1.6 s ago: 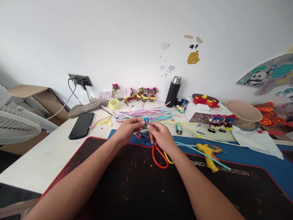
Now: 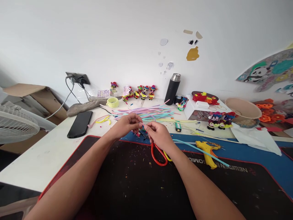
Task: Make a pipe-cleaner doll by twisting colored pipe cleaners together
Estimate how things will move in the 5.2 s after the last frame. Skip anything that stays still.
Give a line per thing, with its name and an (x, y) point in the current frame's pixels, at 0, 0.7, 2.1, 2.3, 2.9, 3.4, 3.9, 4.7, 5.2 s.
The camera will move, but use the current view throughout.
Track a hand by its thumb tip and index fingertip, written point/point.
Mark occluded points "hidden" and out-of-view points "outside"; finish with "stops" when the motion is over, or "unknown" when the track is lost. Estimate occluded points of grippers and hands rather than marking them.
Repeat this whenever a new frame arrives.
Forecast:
left hand: (144, 125)/(143, 123) (144, 125)/(143, 126) (146, 127)/(141, 128) (147, 129)/(141, 131) (145, 124)/(140, 126) (146, 125)/(143, 126) (146, 125)/(145, 126) (150, 127)/(146, 127) (150, 127)/(147, 127)
right hand: (144, 125)/(144, 130) (144, 126)/(144, 131) (143, 125)/(145, 129) (143, 128)/(146, 132) (143, 124)/(144, 128) (146, 124)/(146, 129) (145, 125)/(145, 130) (146, 124)/(149, 133) (148, 121)/(152, 131)

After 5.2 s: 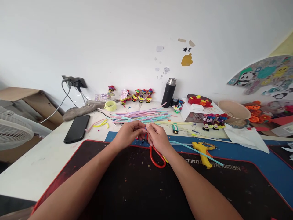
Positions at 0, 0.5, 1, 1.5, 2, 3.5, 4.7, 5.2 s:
left hand: (149, 130)/(146, 130) (144, 130)/(144, 136) (145, 129)/(148, 128) (144, 129)/(143, 131) (147, 127)/(146, 132) (146, 129)/(147, 128) (148, 127)/(145, 131) (147, 124)/(144, 128)

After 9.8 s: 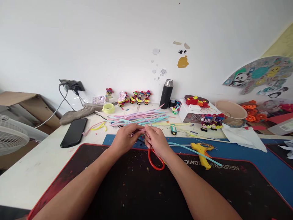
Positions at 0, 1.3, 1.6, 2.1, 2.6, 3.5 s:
left hand: (143, 131)/(145, 128) (144, 132)/(145, 135) (145, 131)/(141, 139) (143, 132)/(142, 138) (146, 129)/(140, 138) (145, 130)/(143, 139)

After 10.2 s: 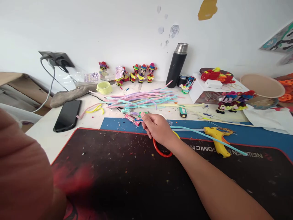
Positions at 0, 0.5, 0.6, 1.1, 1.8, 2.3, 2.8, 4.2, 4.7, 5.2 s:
small pink and red glue tube: (132, 120) (132, 120) (132, 120) hidden hidden hidden hidden (136, 124) (132, 126) (128, 129)
right hand: (142, 112)/(146, 128) (144, 110)/(147, 126) (144, 110)/(148, 125) (145, 109)/(149, 124) (145, 108)/(146, 119) (147, 108)/(153, 122) (143, 111)/(144, 123) (148, 105)/(148, 119) stops

